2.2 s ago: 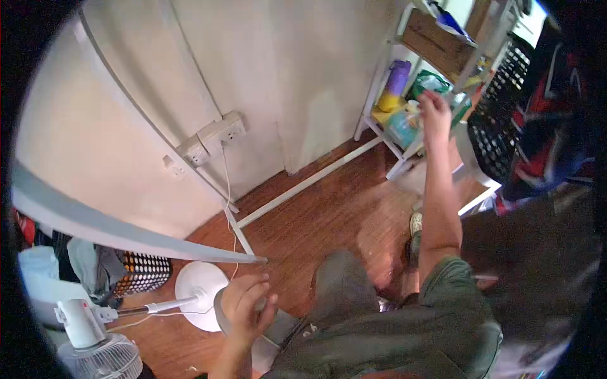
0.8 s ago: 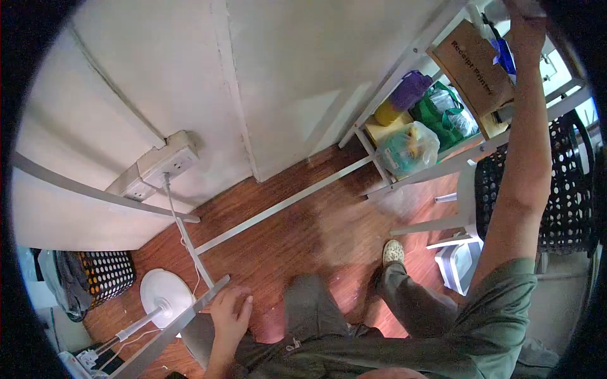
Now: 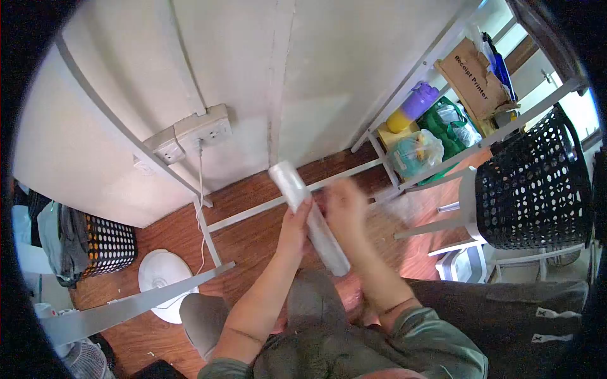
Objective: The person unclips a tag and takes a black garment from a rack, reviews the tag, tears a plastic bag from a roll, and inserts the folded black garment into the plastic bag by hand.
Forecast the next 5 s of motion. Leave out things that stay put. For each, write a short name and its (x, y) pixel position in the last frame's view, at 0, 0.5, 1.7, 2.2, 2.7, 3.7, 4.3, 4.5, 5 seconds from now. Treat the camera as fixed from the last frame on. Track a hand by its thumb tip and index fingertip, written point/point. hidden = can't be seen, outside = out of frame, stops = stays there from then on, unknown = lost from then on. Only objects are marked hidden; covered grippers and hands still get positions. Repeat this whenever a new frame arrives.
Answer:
roll of clear plastic bags: (309, 218) (251, 278) (259, 321) (256, 302) (273, 286) (378, 288) (378, 260) (367, 252) (390, 262)
clear plastic bag: hidden hidden hidden hidden hidden (314, 276) (309, 249) (314, 236) (284, 249)
left hand: (302, 199)/(309, 197) (243, 263)/(257, 269) (255, 304)/(265, 306) (247, 291)/(259, 276) (261, 285)/(263, 277) (249, 225)/(248, 228) (263, 218)/(266, 219) (254, 225)/(258, 226) (236, 227)/(240, 228)
right hand: (333, 186)/(335, 188) (328, 13)/(371, 7) (343, 65)/(363, 30) (284, 288)/(277, 278) (277, 295)/(278, 286) (385, 288)/(375, 257) (367, 258)/(364, 245) (376, 231)/(367, 232) (404, 246)/(395, 244)

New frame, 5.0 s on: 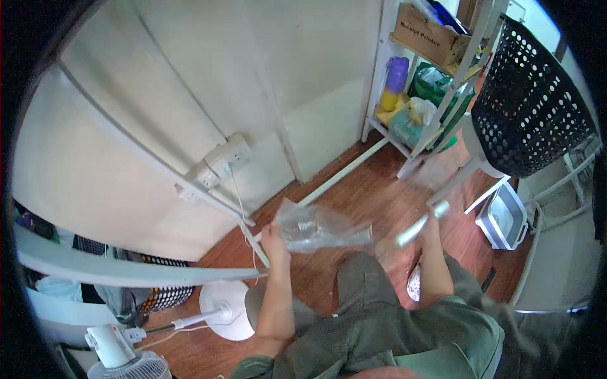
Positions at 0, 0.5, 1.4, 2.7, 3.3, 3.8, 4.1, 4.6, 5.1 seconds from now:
roll of clear plastic bags: (422, 224) outside hidden hidden hidden hidden hidden hidden hidden
clear plastic bag: (318, 230) (328, 244) (319, 245) (317, 305) outside hidden hidden hidden hidden
left hand: (273, 222)/(277, 223) (302, 228)/(304, 233) (314, 209)/(308, 200) (311, 292)/(312, 285) outside unknown
right hand: (429, 205)/(422, 206) outside (331, 211)/(327, 209) (231, 369)/(214, 328) unknown

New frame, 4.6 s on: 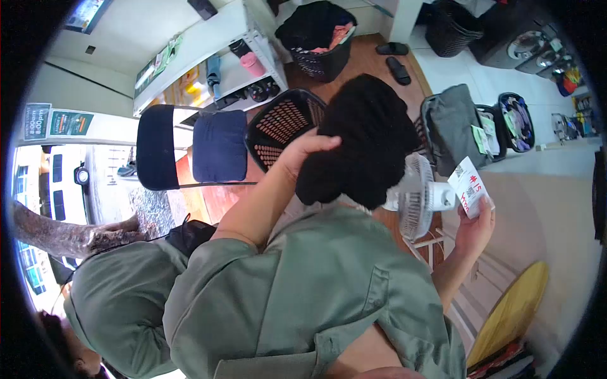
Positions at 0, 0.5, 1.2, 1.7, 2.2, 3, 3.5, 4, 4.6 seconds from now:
clear plastic bag: (355, 190) (235, 85) hidden hidden outside outside outside outside outside
folded black garment: (360, 142) (239, 35) (276, 8) outside outside outside outside outside outside
white paper tag with red print: (470, 187) (373, 62) (306, 11) (306, 3) stops
left hand: (336, 141)/(354, 133) (233, 48)/(244, 50) (269, 11)/(270, 20) outside/(277, 6) outside outside outside outside outside
right hand: (487, 199)/(483, 194) (386, 56)/(388, 56) (311, 10)/(309, 7) outside outside outside outside outside outside/(277, 1)

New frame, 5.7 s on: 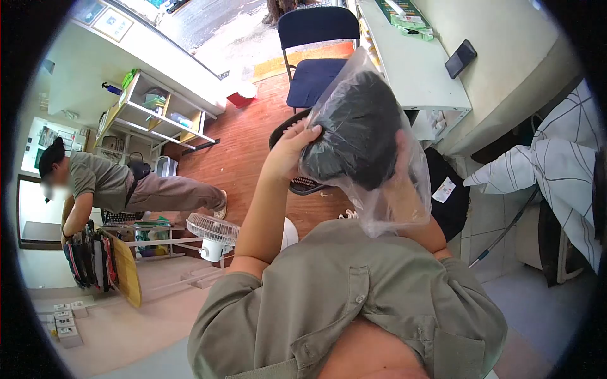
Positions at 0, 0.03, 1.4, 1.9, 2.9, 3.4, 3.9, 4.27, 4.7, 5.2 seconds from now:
clear plastic bag: (365, 142) (366, 141) (339, 157) (359, 210) (325, 155) (338, 230) (339, 221) (333, 210) (340, 208) (339, 214)
folded black garment: (355, 131) (356, 130) (352, 156) (361, 215) (337, 187) (336, 225) (340, 223) (340, 217) (342, 211) (341, 216)
left hand: (313, 126)/(323, 115) (315, 128)/(326, 120) (333, 164)/(341, 155) (327, 215)/(333, 203) (311, 171)/(315, 168) (324, 254)/(324, 244) (310, 227)/(322, 234) (310, 219)/(328, 229) (315, 223)/(311, 224) (328, 222)/(326, 227)
right hand: (396, 117)/(372, 109) (396, 117)/(373, 108) (377, 170)/(388, 118) (386, 220)/(381, 204) (347, 150)/(335, 169) (356, 230)/(351, 233) (359, 204)/(355, 209) (349, 202)/(351, 167) (340, 232)/(340, 223) (352, 217)/(345, 190)

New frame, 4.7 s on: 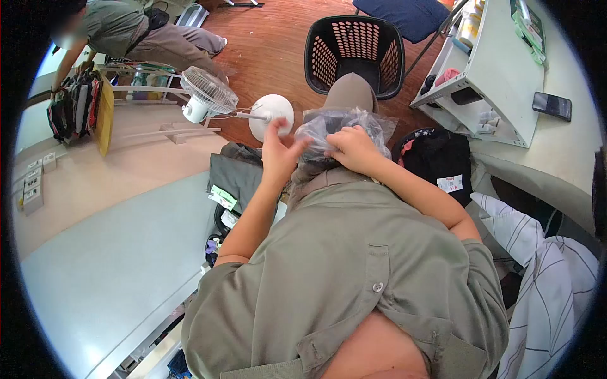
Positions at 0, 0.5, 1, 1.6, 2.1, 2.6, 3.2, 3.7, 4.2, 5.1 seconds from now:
clear plastic bag: (343, 133) (339, 138) (340, 141) (337, 140) (351, 138) (352, 140) (355, 138) (361, 135) (369, 137) (333, 155)
folded black garment: (343, 136) (339, 141) (340, 146) (337, 143) (350, 140) (352, 141) (352, 139) (357, 138) (365, 138) (333, 156)
left hand: (307, 132)/(303, 131) (322, 138)/(318, 142) (320, 142)/(317, 146) (321, 137)/(313, 125) (358, 151)/(359, 127) (358, 154)/(360, 129) (350, 152)/(353, 129) (347, 132)/(354, 128) (362, 138)/(364, 127) (316, 161)/(316, 147)
right hand: (329, 157)/(333, 147) (351, 150)/(360, 118) (346, 143)/(347, 140) (347, 142)/(355, 143) (398, 114)/(395, 115) (391, 127)/(389, 124) (458, 167)/(456, 169) (486, 358)/(485, 356) (431, 190)/(435, 185) (446, 166)/(447, 172)

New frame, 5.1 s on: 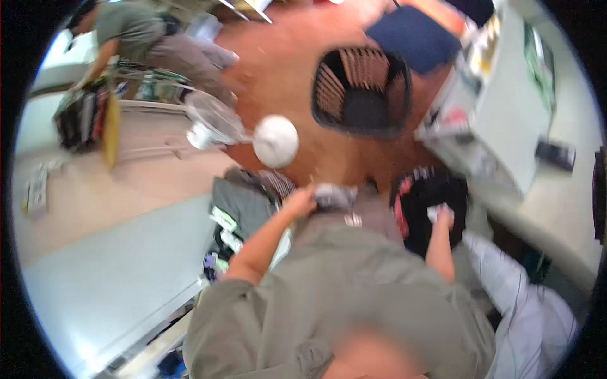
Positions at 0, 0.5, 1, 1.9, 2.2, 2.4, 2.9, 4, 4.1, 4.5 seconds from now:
clear plastic bag: (330, 197) (262, 212) (250, 309) (293, 339) (265, 338) (245, 341) (239, 354) (212, 362) (213, 364) (204, 367)
folded black garment: (330, 199) (267, 216) (254, 305) (296, 336) (265, 336) (246, 340) (239, 353) (212, 361) (213, 363) (204, 367)
white paper tag with red print: (439, 214) (384, 163) (369, 133) (276, 236) (253, 259) (236, 268) (215, 313) (190, 338) (190, 343) (193, 346)
left hand: (313, 203)/(314, 189) (256, 226)/(255, 217) (255, 317)/(250, 317) (297, 347)/(297, 346) (267, 343)/(268, 342) (248, 346)/(248, 344) (241, 358)/(242, 358) (213, 364)/(214, 364) (214, 366)/(215, 366) (205, 369)/(206, 369)
right hand: (441, 206)/(442, 211) (383, 162)/(380, 153) (366, 134)/(360, 137) (268, 239)/(266, 245) (246, 264)/(242, 264) (230, 273)/(227, 273) (213, 316)/(214, 315) (190, 339)/(191, 339) (189, 344)/(190, 344) (190, 347)/(190, 347)

